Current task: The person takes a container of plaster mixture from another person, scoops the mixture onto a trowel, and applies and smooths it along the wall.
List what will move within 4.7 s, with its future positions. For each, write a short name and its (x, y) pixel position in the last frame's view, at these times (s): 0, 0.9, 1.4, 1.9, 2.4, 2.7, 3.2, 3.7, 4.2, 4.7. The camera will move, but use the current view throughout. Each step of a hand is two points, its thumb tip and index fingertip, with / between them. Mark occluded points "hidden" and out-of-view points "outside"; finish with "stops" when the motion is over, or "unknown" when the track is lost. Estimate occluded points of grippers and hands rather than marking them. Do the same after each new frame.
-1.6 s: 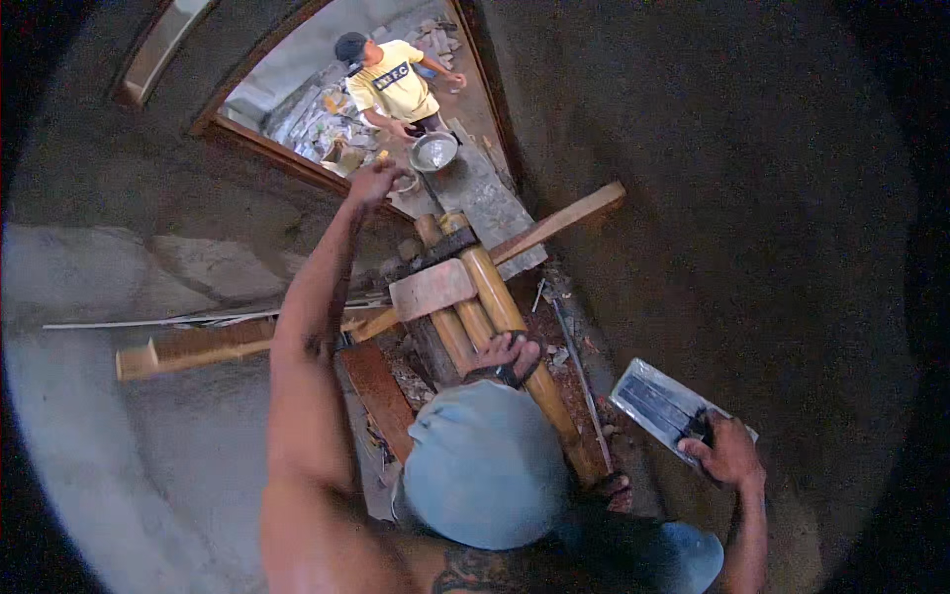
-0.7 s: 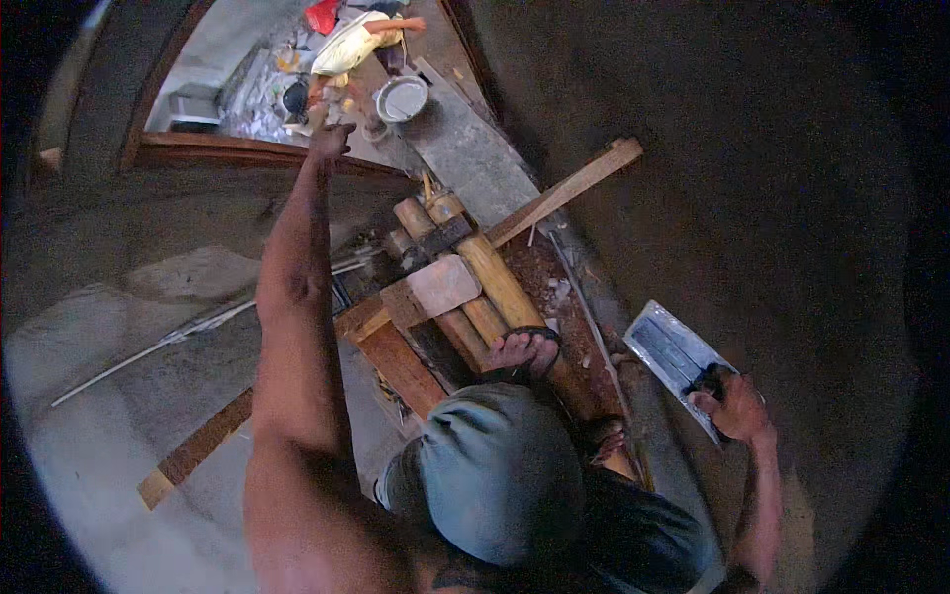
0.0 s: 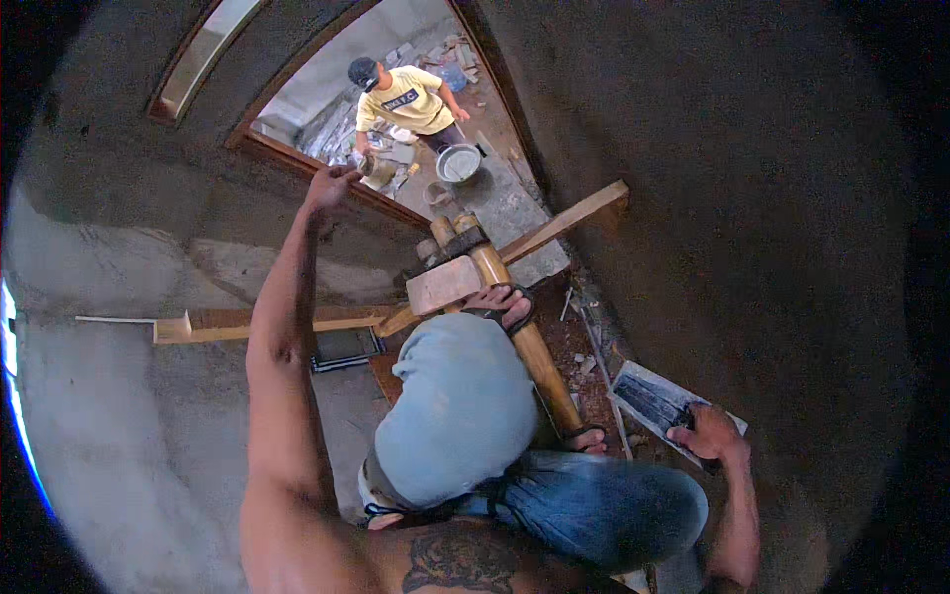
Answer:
rectangular plastering trowel: (675, 414) (658, 362) (667, 374) (662, 359) (681, 412) (677, 442) (627, 535) outside outside outside
gray plaster bucket with wire handle: (439, 195) (439, 195) (439, 195) (448, 162) (441, 163) (438, 128) (635, 318) (637, 562) (614, 568) (597, 559)
left hand: (359, 179)/(356, 174) (419, 184)/(418, 188) (432, 176)/(428, 181) (443, 153)/(436, 158) (427, 136)/(434, 147) (400, 89)/(412, 90) (595, 286)/(594, 267) (618, 593)/(627, 568) outside outside
right hand: (670, 435)/(692, 417) (651, 378)/(687, 378) (662, 396)/(699, 385) (649, 370)/(689, 367) (671, 430)/(700, 433) (660, 458)/(674, 474) (601, 533)/(607, 549) outside outside/(492, 586) (503, 593)/(497, 585)

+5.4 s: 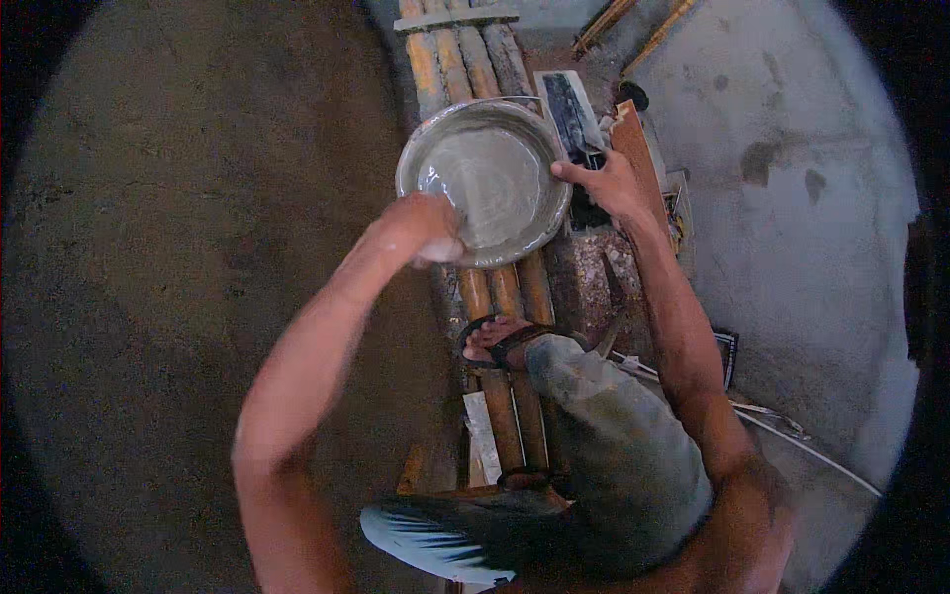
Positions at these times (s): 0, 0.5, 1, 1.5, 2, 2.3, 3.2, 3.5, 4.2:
rectangular plastering trowel: (576, 146) (569, 133) (611, 139) (546, 210) (524, 211) (514, 229) (454, 234) (323, 325) (230, 363)
wooden-handled scoop trowel: (445, 212) (444, 204) (448, 229) (437, 232) (446, 201) (455, 217) hidden hidden hidden
left hand: (438, 235)/(433, 224) (407, 222)/(405, 213) (427, 279)/(413, 267) (434, 289)/(415, 283) (431, 301)/(405, 280) (413, 304)/(406, 281) (479, 308)/(470, 293) (438, 484)/(419, 466) (474, 563)/(444, 556)
right hand: (556, 169)/(578, 150) (555, 170)/(574, 157) (629, 153)/(616, 174) (565, 245)/(573, 225) (544, 219)/(537, 196) (523, 230)/(513, 204) (458, 245)/(431, 205) (338, 319)/(324, 304) (248, 364)/(254, 334)

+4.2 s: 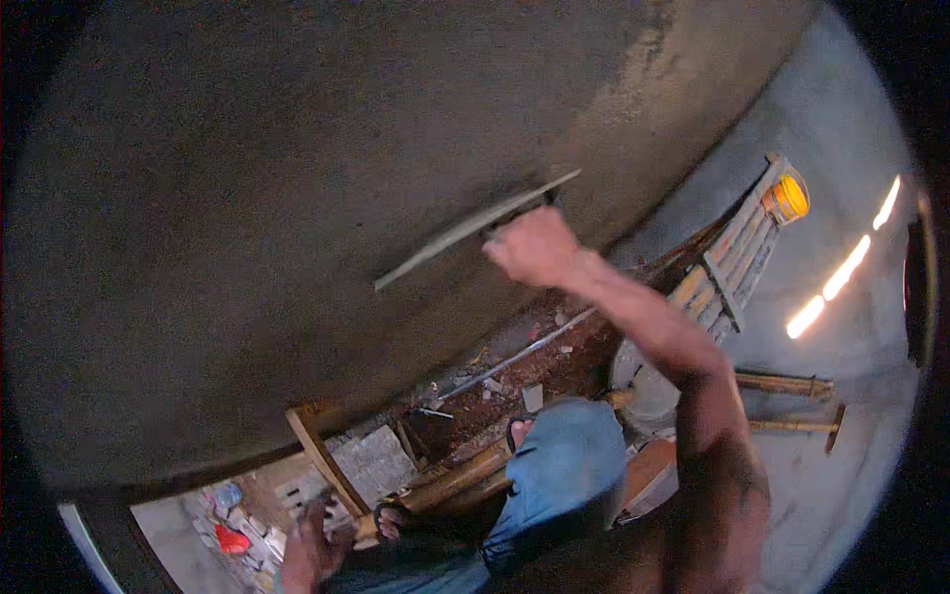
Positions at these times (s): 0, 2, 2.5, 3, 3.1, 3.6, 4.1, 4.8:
rectangular plastering trowel: (478, 227) hidden (709, 337) (722, 343) (721, 335) (773, 363) (667, 423) (636, 414)
gray plaster bucket with wire handle: (644, 386) (644, 386) (644, 386) (659, 377) (656, 373) (671, 368) stops
wooden-handled scoop trowel: hidden (646, 388) (637, 372) (652, 367) (648, 366) (644, 376) (680, 366) (668, 370)
left hand: (345, 531)/(326, 497) (469, 413)/(480, 374) (595, 410)/(601, 391) (602, 383)/(605, 366) (602, 398)/(598, 385) (609, 399)/(594, 388) (620, 398)/(611, 381) (590, 372)/(619, 353)
right hand: (493, 249)/(513, 248) (840, 92)/(827, 135) (696, 347)/(695, 359) (706, 344)/(703, 355) (706, 346)/(703, 356) (749, 394)/(746, 395) (670, 442)/(680, 426) (640, 420)/(650, 401)

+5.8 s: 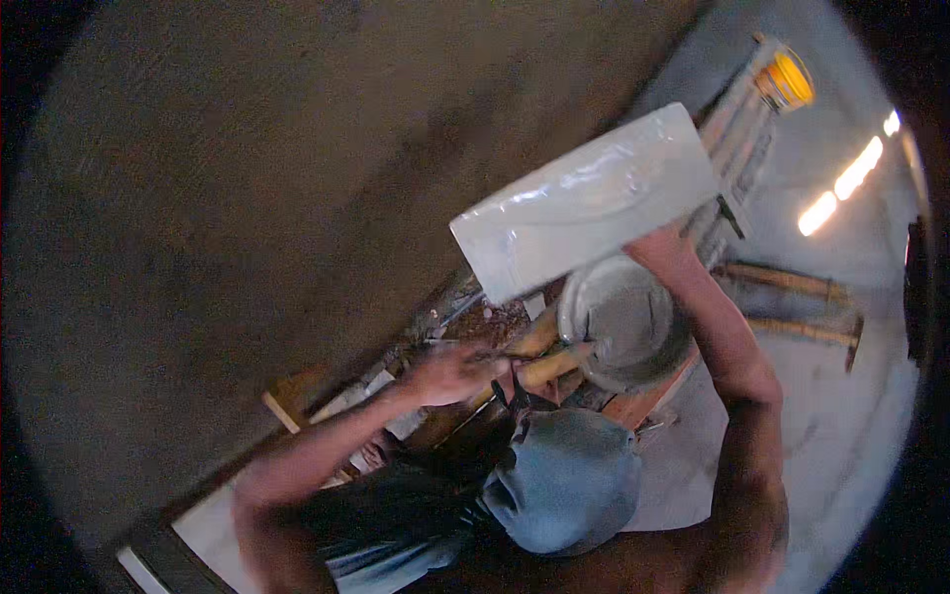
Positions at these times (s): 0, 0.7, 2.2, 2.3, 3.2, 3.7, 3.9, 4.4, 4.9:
rectangular plastering trowel: (588, 200) (414, 261) hidden hidden (321, 180) hidden hidden (744, 227) (730, 263)
gray plaster bucket with wire handle: (625, 321) (625, 321) (625, 321) (625, 321) (625, 321) (625, 321) (625, 321) (625, 321) (647, 300)
left hand: (500, 367)/(483, 364) (345, 541)/(341, 532) (305, 515)/(276, 485) (300, 521)/(270, 494) (303, 523)/(278, 497) (293, 482)/(273, 450) (294, 458)/(280, 428) (457, 320)/(474, 330) (586, 238)/(588, 276)
right hand: (598, 211)/(589, 176) (431, 263)/(425, 249) outside (377, 118)/(412, 105) (342, 205)/(367, 190) unknown

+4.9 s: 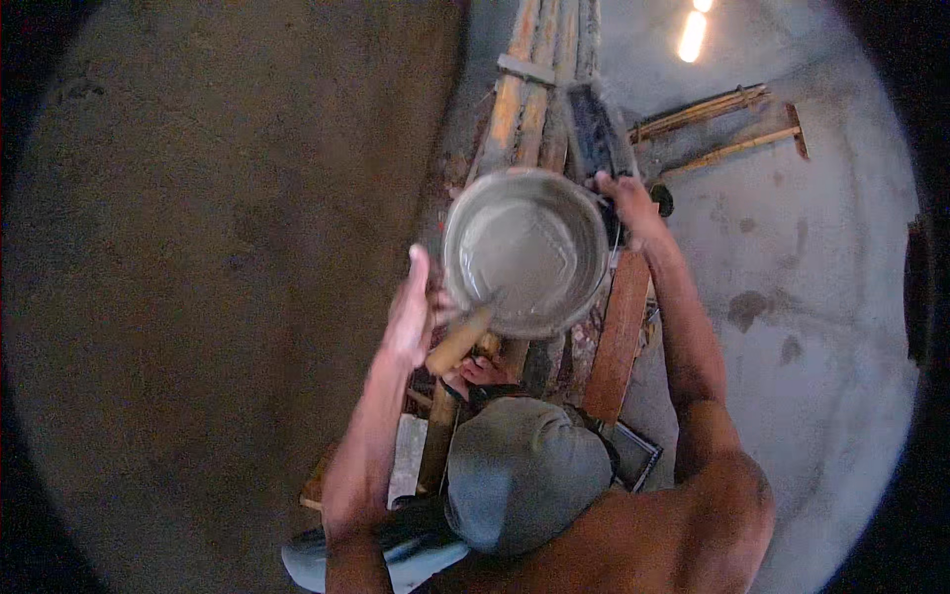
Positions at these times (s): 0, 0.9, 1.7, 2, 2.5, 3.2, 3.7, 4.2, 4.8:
rectangular plastering trowel: (601, 153) (647, 149) (685, 162) (660, 185) (580, 204) (563, 242) (546, 214) (360, 294) (337, 257)
gray plaster bucket with wire handle: (525, 252) (543, 170) (551, 170) stops
wooden-handled scoop trowel: (481, 315) (517, 175) (521, 196) (519, 188) (527, 176) (511, 182) (530, 198) (547, 213) (547, 213)
left hand: (414, 251)/(454, 269) (503, 188)/(482, 170) (506, 214)/(476, 206) (503, 225)/(473, 214) (484, 245)/(465, 220) (453, 228)/(463, 192) (498, 322)/(489, 300) (382, 483)/(373, 479) (442, 558)/(431, 555)
right hand: (593, 177)/(590, 197) (631, 155)/(625, 174) (666, 175)/(655, 187) (657, 214)/(657, 213) (598, 224)/(600, 205) (572, 227)/(570, 203) (533, 221)/(520, 191) (377, 299)/(366, 285) (347, 252)/(340, 241)

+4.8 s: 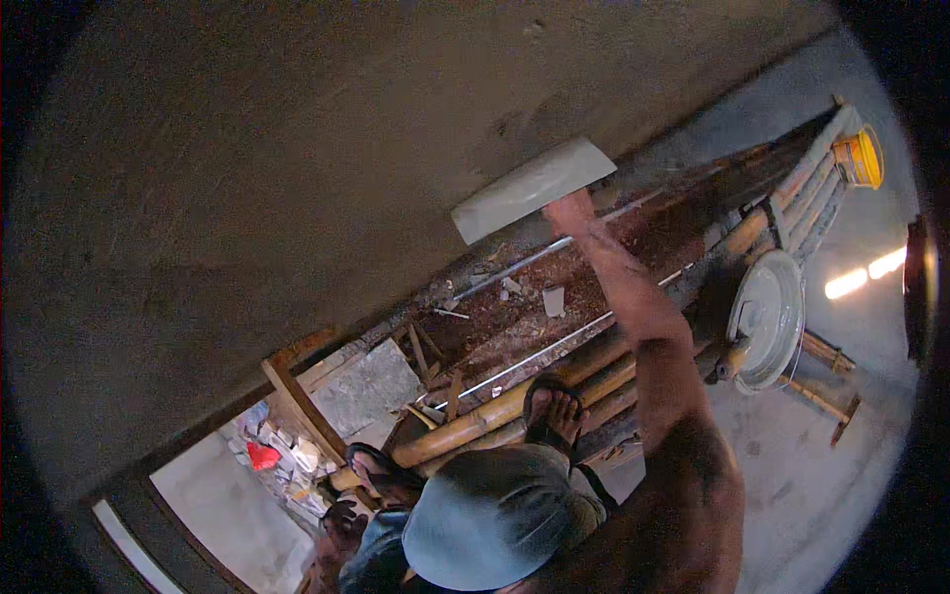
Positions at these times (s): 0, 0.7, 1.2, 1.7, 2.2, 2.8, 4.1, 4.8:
rectangular plastering trowel: (534, 190) outside (585, 186) (525, 186) outside (515, 204) hidden (479, 198)
left hand: (363, 516)/(355, 506) (322, 536)/(296, 503) (319, 542)/(291, 510) (322, 546)/(313, 528) (312, 541)/(294, 510) (300, 554)/(277, 524) (310, 534)/(281, 494) (308, 548)/(288, 516)
right hand: (549, 196)/(550, 180) outside (614, 208)/(622, 191) (538, 196)/(546, 190) outside (560, 238)/(554, 213) unknown

